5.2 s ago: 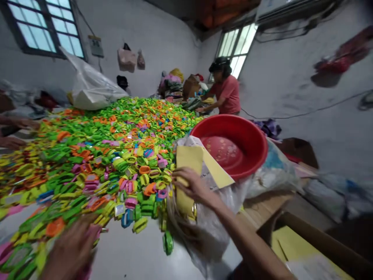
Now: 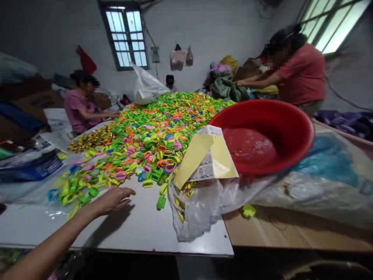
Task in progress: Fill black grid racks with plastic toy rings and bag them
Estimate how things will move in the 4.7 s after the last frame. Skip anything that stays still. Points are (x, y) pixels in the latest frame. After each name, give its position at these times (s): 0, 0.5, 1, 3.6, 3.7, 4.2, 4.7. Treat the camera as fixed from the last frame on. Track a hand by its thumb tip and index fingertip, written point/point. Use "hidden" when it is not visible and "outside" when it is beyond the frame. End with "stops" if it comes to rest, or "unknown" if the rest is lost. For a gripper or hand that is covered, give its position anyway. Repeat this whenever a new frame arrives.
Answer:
yellow-backed label sheet: (207, 157) (207, 157) (207, 157) (190, 157) (193, 154) (194, 145) (160, 102)
black grid rack: hidden hidden (123, 166) (127, 180) stops
black grid rack: hidden hidden (111, 156) (108, 166) (111, 165) (104, 171) (104, 171)
black grid rack: hidden hidden (137, 152) (164, 149) stops
left hand: (129, 199)/(134, 195) (131, 217)/(137, 216) (127, 212)/(133, 209) (111, 161)/(109, 159) (110, 163)/(108, 159) (152, 193)/(158, 176) unknown

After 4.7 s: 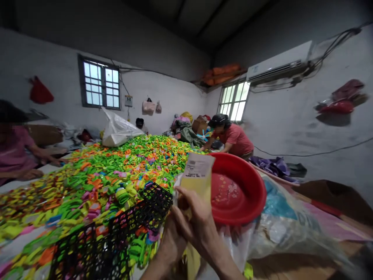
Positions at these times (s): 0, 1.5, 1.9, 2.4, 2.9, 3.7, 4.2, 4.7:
yellow-backed label sheet: (196, 187) hidden outside outside outside stops
black grid rack: (111, 261) (111, 261) (111, 261) (111, 261) (111, 269) outside (139, 259) hidden
right hand: (183, 205)/(179, 189) outside outside outside outside (143, 276)/(146, 257) outside/(153, 270) outside

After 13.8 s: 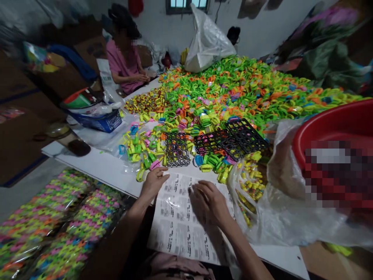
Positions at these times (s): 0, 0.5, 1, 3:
yellow-backed label sheet: (186, 219) (176, 227) (189, 226) (192, 202)
black grid rack: (177, 149) (177, 149) (177, 149) (353, 153)
left hand: (170, 175)/(167, 171) (162, 175)/(163, 179) (165, 177)/(164, 183) (169, 180)/(172, 171)
right hand: (198, 192)/(192, 186) (168, 180)/(164, 177) (169, 187)/(164, 180) (314, 147)/(301, 145)

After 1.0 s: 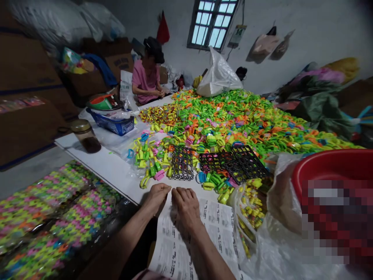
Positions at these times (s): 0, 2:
yellow-backed label sheet: (195, 237) (194, 217)
black grid rack: (182, 163) (352, 192)
left hand: (173, 185)/(170, 192) (173, 189)/(177, 181)
right hand: (175, 196)/(170, 189) (316, 181)/(304, 177)

